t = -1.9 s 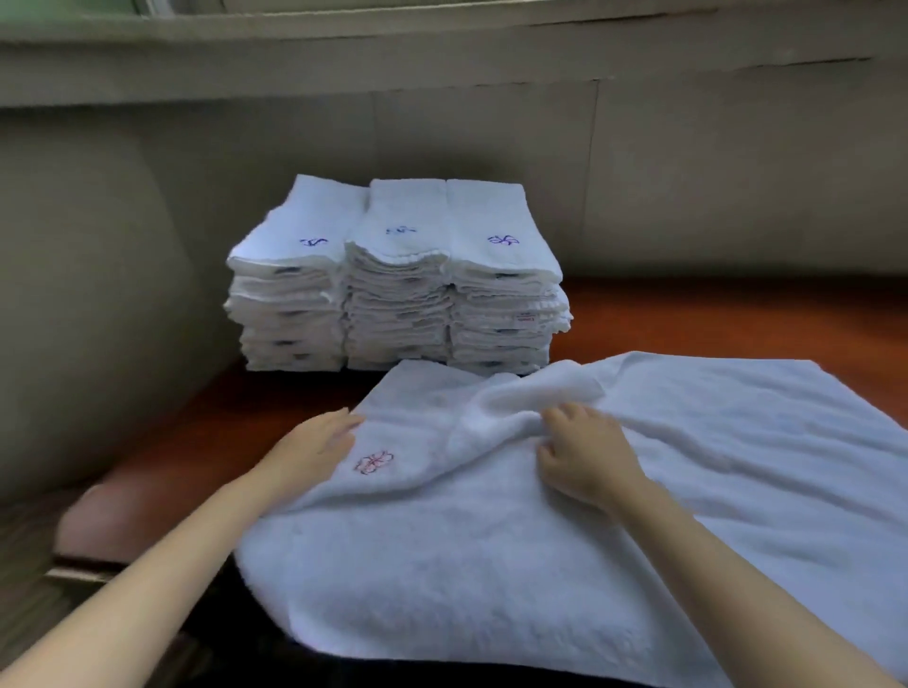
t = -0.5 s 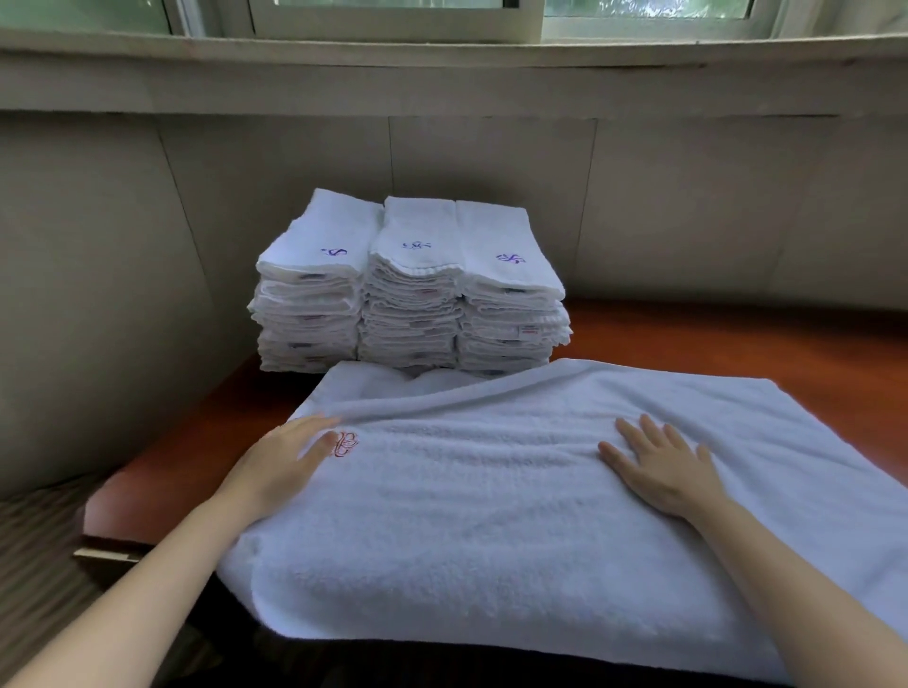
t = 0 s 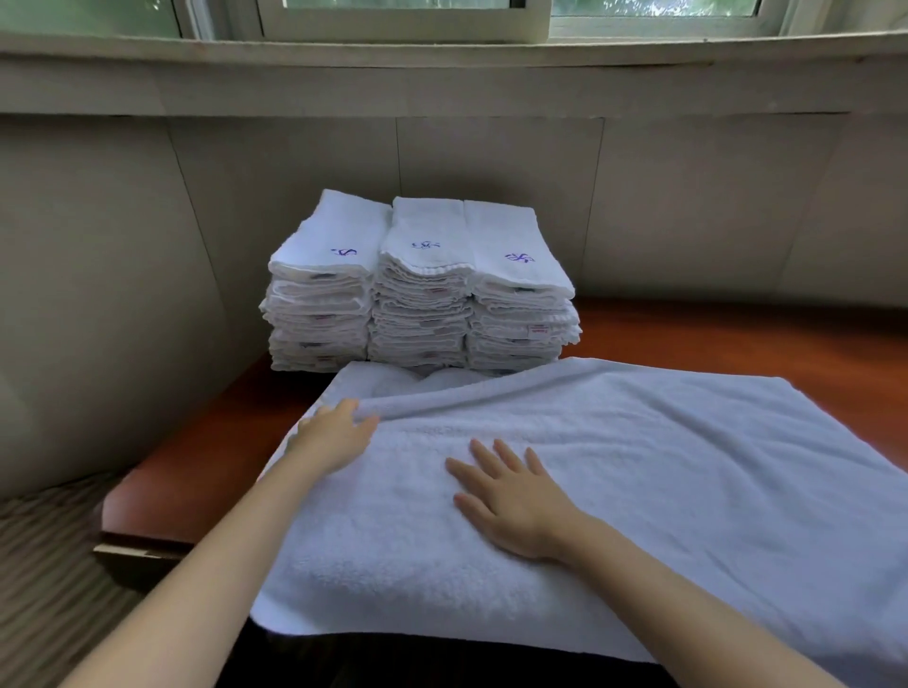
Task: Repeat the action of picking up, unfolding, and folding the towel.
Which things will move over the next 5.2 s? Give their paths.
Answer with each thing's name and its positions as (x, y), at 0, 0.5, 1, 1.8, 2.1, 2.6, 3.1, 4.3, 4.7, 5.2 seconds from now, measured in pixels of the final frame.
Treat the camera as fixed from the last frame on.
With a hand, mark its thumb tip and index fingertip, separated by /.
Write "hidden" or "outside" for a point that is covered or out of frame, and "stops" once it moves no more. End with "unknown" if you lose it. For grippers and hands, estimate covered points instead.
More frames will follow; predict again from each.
white towel with red flower emblem: (582, 489) (584, 504) (584, 497) (559, 483) (569, 464) (584, 519) (580, 525) (603, 495) (584, 499) (617, 493)
left hand: (372, 415)/(356, 400) (348, 406)/(327, 390) (308, 397)/(306, 387) (338, 371)/(327, 356) (322, 321)/(338, 315) (284, 425)/(292, 408) (308, 432)/(302, 439) (355, 418)/(359, 394) (573, 436)/(559, 422) (705, 426)/(672, 382)
right hand: (456, 491)/(450, 449) (522, 430)/(519, 402) (613, 431)/(619, 410) (623, 372)/(621, 375) (663, 326)/(657, 327) (674, 413)/(673, 417) (646, 453)/(627, 434) (682, 478)/(644, 454) (769, 445)/(750, 426) (812, 388)/(822, 408)

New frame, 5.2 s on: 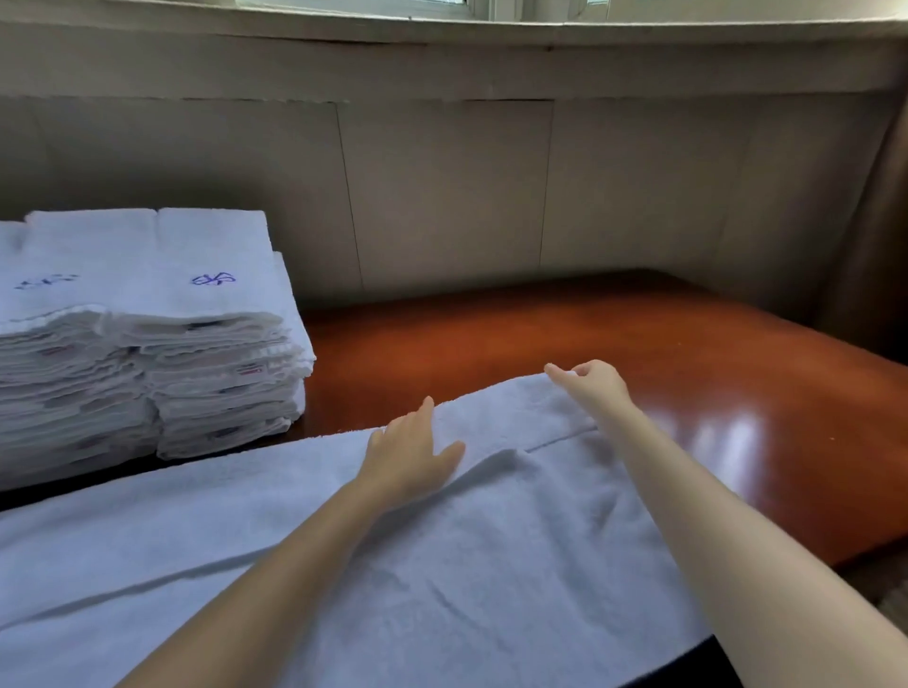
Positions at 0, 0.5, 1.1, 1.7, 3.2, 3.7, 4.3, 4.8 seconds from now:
white towel with red flower emblem: (383, 546) (397, 544) (399, 532) (348, 569) (311, 565) (289, 611) (292, 583) (275, 520)
left hand: (459, 438)/(428, 394) (458, 461)/(439, 414) (503, 429)/(479, 397) (258, 506)/(248, 456) outside outside/(91, 669) outside outside
right hand: (551, 368)/(562, 386) (624, 425)/(606, 412) (617, 391)/(597, 375) (478, 444)/(498, 410) (142, 577)/(143, 542) outside (212, 633)/(138, 571) (248, 425)/(264, 433)

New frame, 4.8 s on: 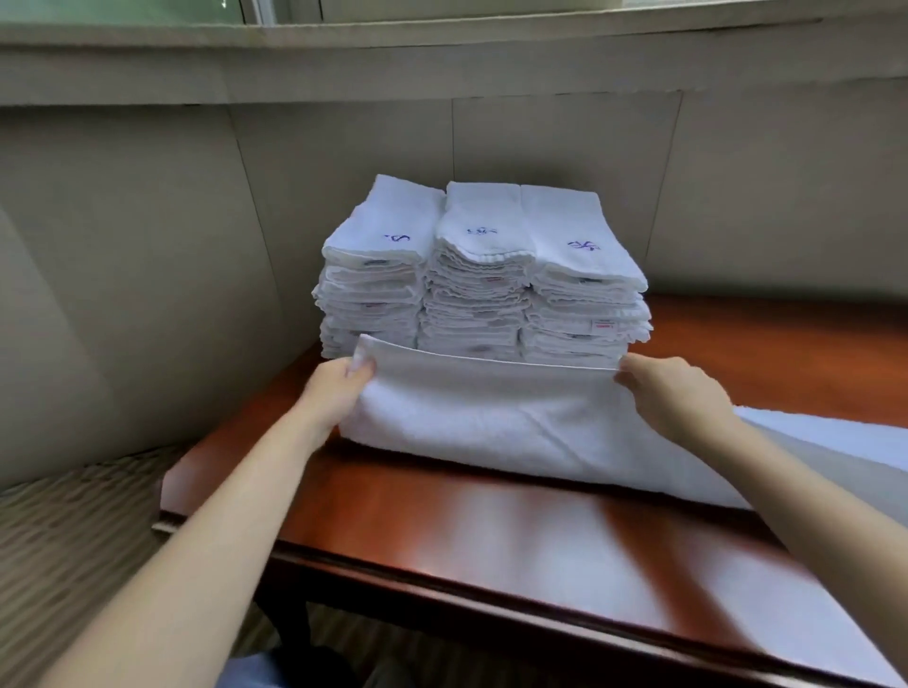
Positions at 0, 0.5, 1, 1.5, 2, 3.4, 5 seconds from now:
white towel with red flower emblem: (645, 447) (640, 428) (654, 467) (616, 462) (632, 460) stops
left hand: (373, 359)/(376, 383) (376, 373)/(361, 376) (423, 392)/(444, 379) (572, 423)/(550, 388) (646, 420)/(660, 416) (661, 420)/(649, 443) (364, 409)/(327, 424)
right hand: (623, 367)/(630, 378) (581, 373)/(599, 374) (588, 413)/(603, 416) (881, 502)/(879, 482) outside (728, 440)/(746, 450) (525, 416)/(521, 421)

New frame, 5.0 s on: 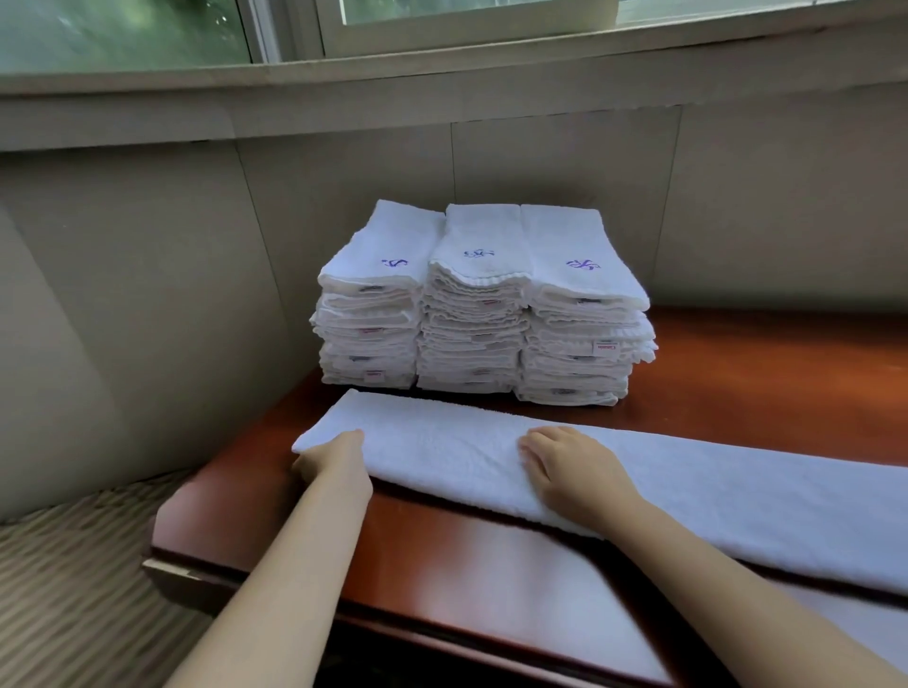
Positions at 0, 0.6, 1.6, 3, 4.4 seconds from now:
white towel with red flower emblem: (638, 489) (643, 487) (733, 496) (711, 492) (683, 484)
left hand: (361, 437)/(324, 452) (564, 447)/(584, 427) (568, 447)/(530, 408) (568, 432)/(511, 411) (578, 398)/(564, 378)
right hand: (523, 442)/(521, 447) (629, 338)/(577, 393) (697, 434)/(695, 442) (901, 430)/(905, 442) (809, 472)/(781, 450)

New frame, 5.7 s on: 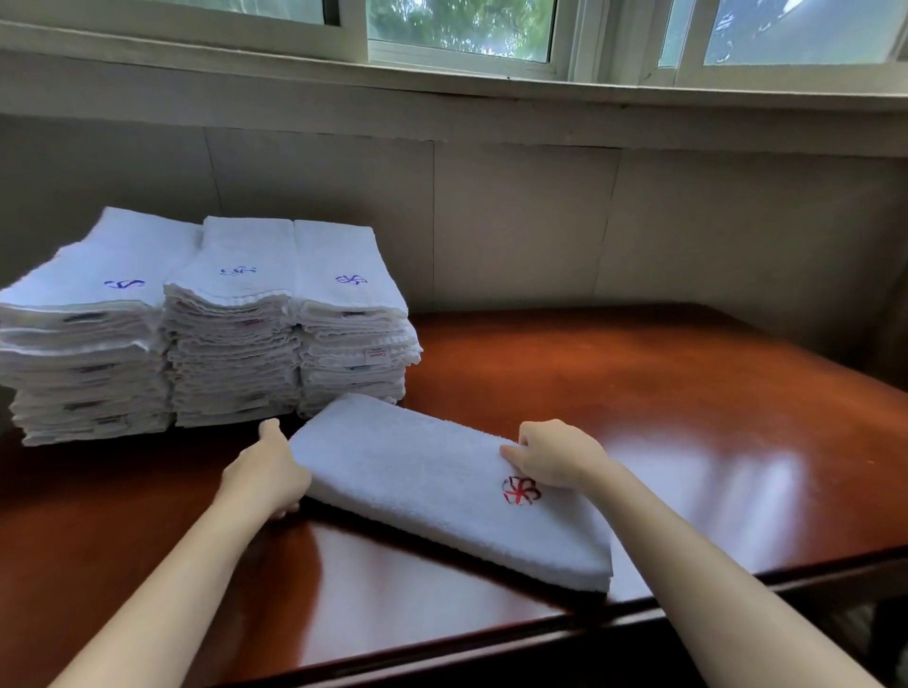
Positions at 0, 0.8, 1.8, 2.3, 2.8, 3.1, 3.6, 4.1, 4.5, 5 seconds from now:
white towel with red flower emblem: (447, 482) (433, 525) (427, 550) (413, 511) (208, 365) (93, 167) (140, 264) (118, 254) (99, 247) (121, 252)
left hand: (282, 472)/(269, 427) (397, 451)/(351, 426) (372, 455)/(374, 453) (357, 411)/(351, 356) (147, 262)/(141, 182) (6, 31)/outside (104, 267)/(95, 281) (83, 259)/(39, 254) (54, 289)/(26, 232) (104, 263)/(91, 245)
right hand: (502, 442)/(529, 456) (434, 447)/(451, 408) (436, 432)/(427, 446) (442, 415)/(429, 352) (294, 297)/(266, 188) (168, 111)/(157, 38) (186, 232)/(205, 209) (169, 238)/(196, 213) (148, 258)/(151, 224) (136, 249)/(157, 250)

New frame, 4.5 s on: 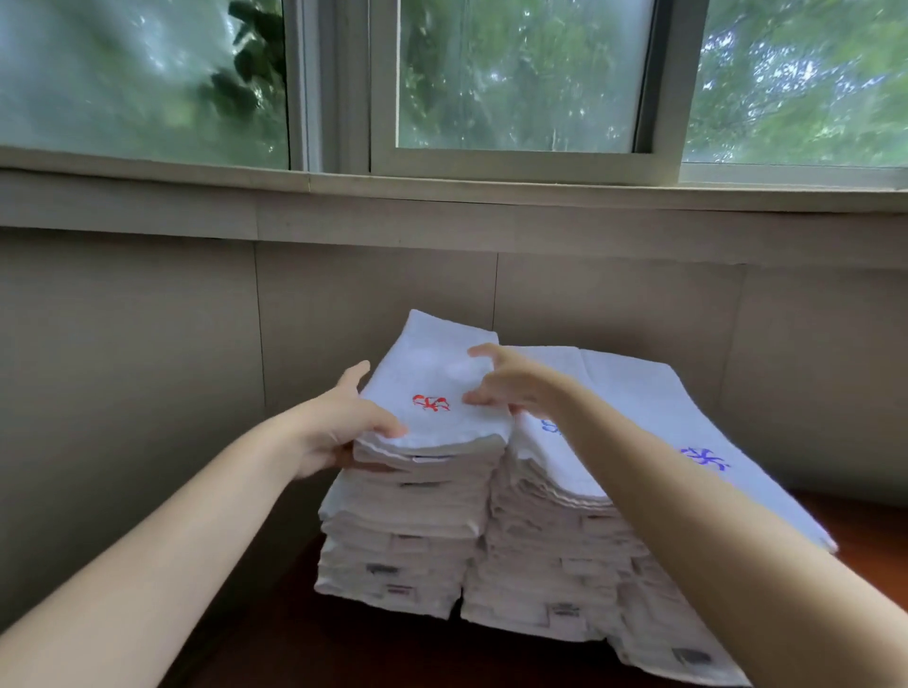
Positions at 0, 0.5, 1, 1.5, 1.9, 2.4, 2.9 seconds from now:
left hand: (399, 435)/(379, 363) (421, 392)/(406, 368) (541, 452)/(536, 431) (556, 532)/(545, 497) (585, 534)/(584, 518) (466, 341)/(459, 322) (473, 357)/(451, 337)
right hand: (465, 395)/(466, 355) (441, 376)/(450, 373) (563, 455)/(553, 428) (744, 583)/(691, 517) (869, 605)/(814, 553) (561, 364)/(560, 349) (499, 367)/(498, 353)

